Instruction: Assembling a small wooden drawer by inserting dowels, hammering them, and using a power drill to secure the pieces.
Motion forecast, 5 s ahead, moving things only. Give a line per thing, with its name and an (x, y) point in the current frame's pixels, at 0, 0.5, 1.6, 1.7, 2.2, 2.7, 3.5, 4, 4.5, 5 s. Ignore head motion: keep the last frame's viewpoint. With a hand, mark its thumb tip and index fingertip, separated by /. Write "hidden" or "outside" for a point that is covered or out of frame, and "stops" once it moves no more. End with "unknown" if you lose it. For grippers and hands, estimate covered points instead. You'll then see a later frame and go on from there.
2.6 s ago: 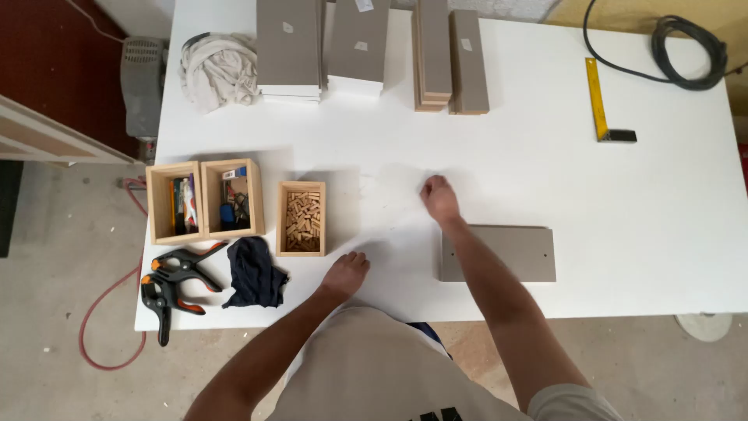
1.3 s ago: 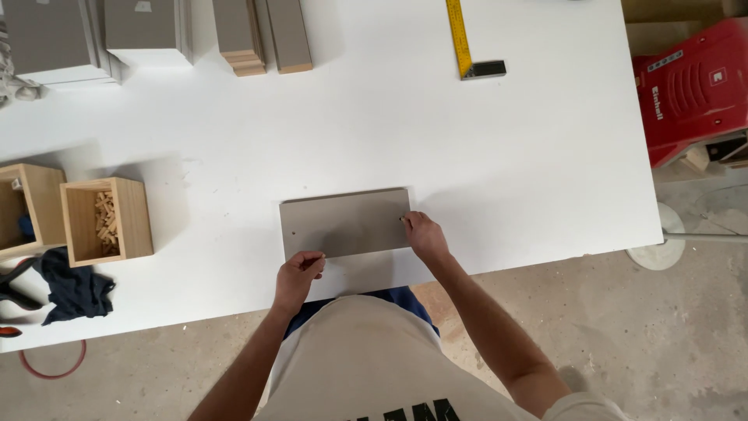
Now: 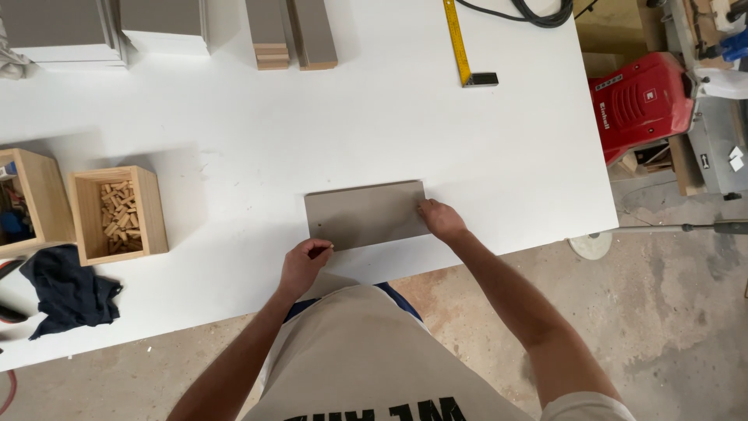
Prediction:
small wooden dowel: (332, 247) (330, 242) (323, 252) (317, 251) (323, 225) hidden hidden (318, 226) hidden hidden
left hand: (330, 252)/(331, 245) (330, 250)/(329, 244) (322, 256)/(317, 238) (320, 253)/(313, 236) (322, 251)/(321, 239) (323, 251)/(321, 239) (323, 250)/(322, 238) (279, 307)/(271, 294) outside outside
right hand: (421, 212)/(425, 211) (428, 212)/(429, 213) (327, 252)/(333, 254) (324, 248)/(331, 248) (328, 222)/(334, 222) (335, 229)/(335, 225) (327, 226)/(333, 232) (295, 295)/(296, 299) outside outside

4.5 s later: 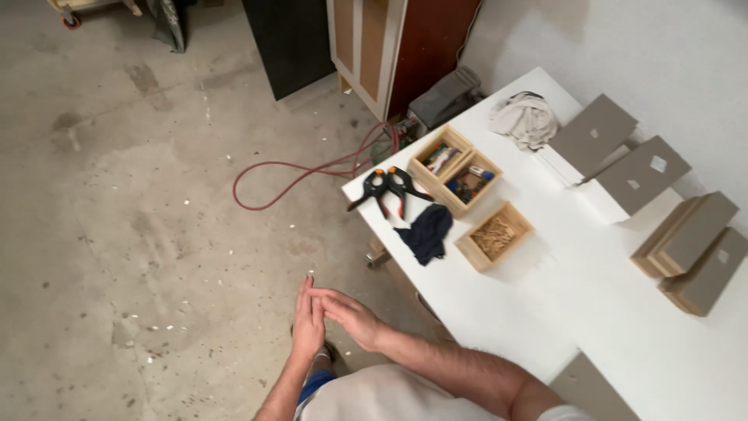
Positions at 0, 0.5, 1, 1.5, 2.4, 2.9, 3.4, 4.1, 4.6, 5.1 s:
claw hammer with wooden handle: hidden hidden hidden hidden hidden outside outside (94, 85) (162, 244) (269, 359)
left hand: (316, 298)/(312, 279) (174, 184)/(192, 187) (108, 60)/(121, 69) outside outside outside outside (150, 86)/(150, 88) (219, 195)/(218, 199) (333, 292)/(340, 292)
right hand: (326, 298)/(309, 292) (248, 210)/(257, 217) (192, 82)/(196, 89) outside outside outside outside (111, 68)/(120, 79) (165, 239)/(159, 243) (284, 354)/(275, 353)

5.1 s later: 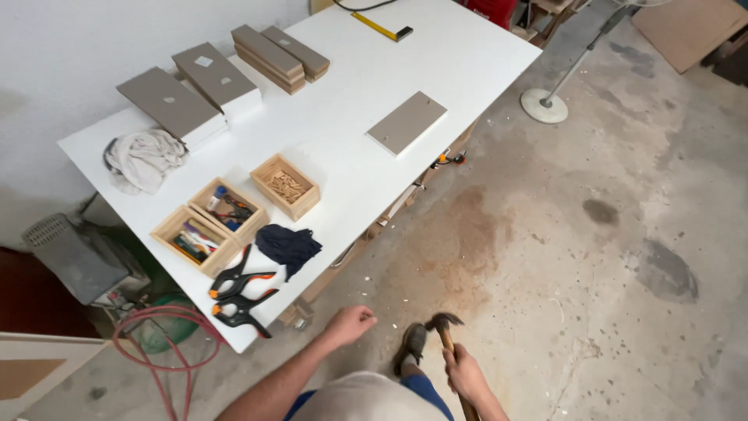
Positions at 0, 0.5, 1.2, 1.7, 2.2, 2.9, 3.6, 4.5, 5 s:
claw hammer with wooden handle: (453, 363) (451, 175) (420, 145) (417, 143) (466, 105) (462, 109) (476, 104) (507, 107) (485, 92)
left hand: (376, 319)/(372, 315) (389, 197)/(378, 189) (397, 149)/(373, 135) (397, 149)/(372, 136) (425, 126)/(415, 113) (424, 134)/(413, 118) (422, 128)/(414, 123) (421, 108)/(423, 114) (433, 139)/(434, 145)
right hand: (445, 349)/(446, 359) (439, 167)/(441, 166) (407, 142)/(407, 140) (407, 143)/(406, 140) (454, 97)/(455, 99) (449, 105)/(448, 104) (464, 98)/(464, 100) (498, 104)/(500, 109) (479, 93)/(476, 90)

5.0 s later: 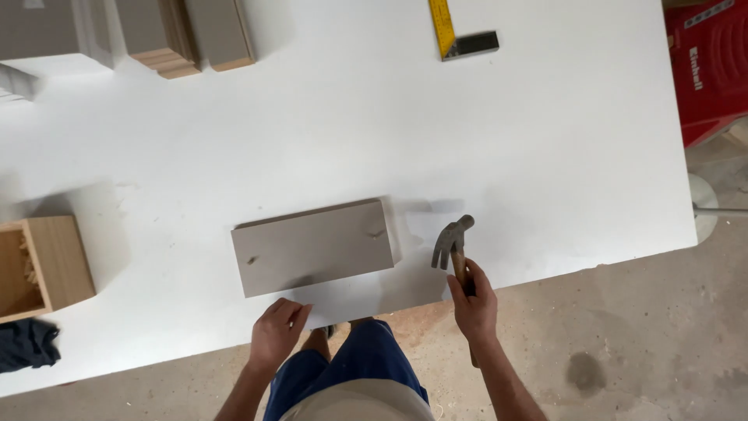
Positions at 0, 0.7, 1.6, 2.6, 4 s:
claw hammer with wooden handle: (465, 284) (469, 301) (185, 271) hidden hidden
left hand: (308, 309)/(301, 319) (385, 240)/(384, 236) (164, 407)/(176, 410) outside outside
right hand: (452, 279)/(462, 262) (458, 297)/(472, 282) (173, 272)/(176, 240) outside outside

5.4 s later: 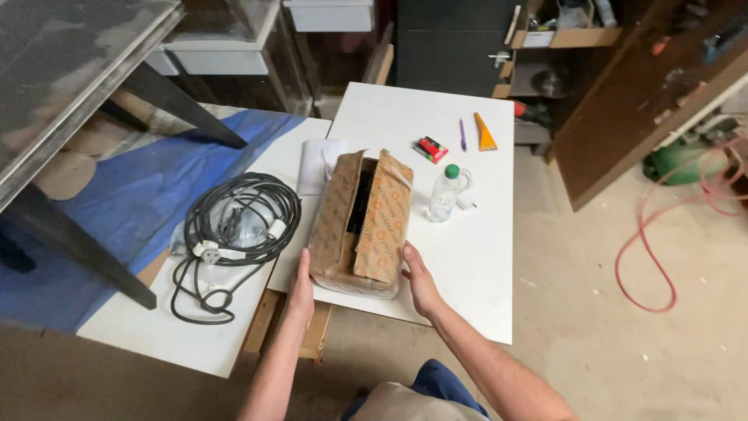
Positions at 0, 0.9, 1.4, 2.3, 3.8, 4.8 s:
printed cardboard box: (361, 225) (377, 305) outside outside outside outside
left hand: (307, 246)/(307, 254) (326, 306)/(347, 300) (661, 388)/(650, 372) outside outside outside
right hand: (407, 244)/(403, 238) (420, 307)/(407, 299) outside/(696, 395) outside outside outside

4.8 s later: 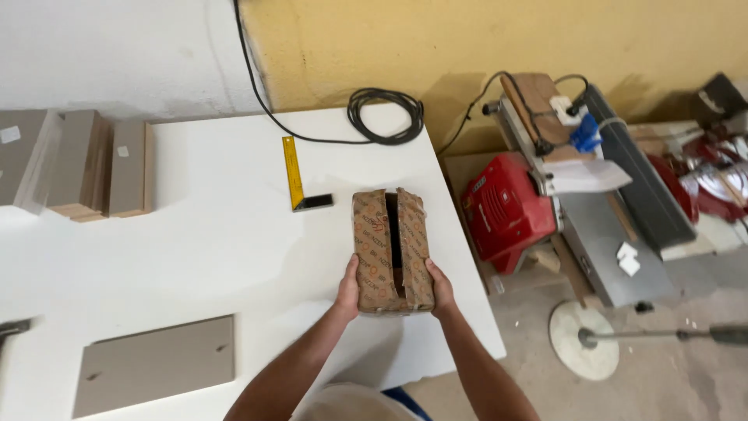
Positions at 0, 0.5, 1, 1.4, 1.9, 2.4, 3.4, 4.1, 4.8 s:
printed cardboard box: (392, 251) (397, 208) (397, 208) hidden hidden hidden hidden hidden hidden
left hand: (365, 245)/(363, 253) (355, 231)/(348, 236) outside outside unknown
right hand: (422, 255)/(420, 257) (435, 223)/(446, 214) outside outside outside outside outside outside outside

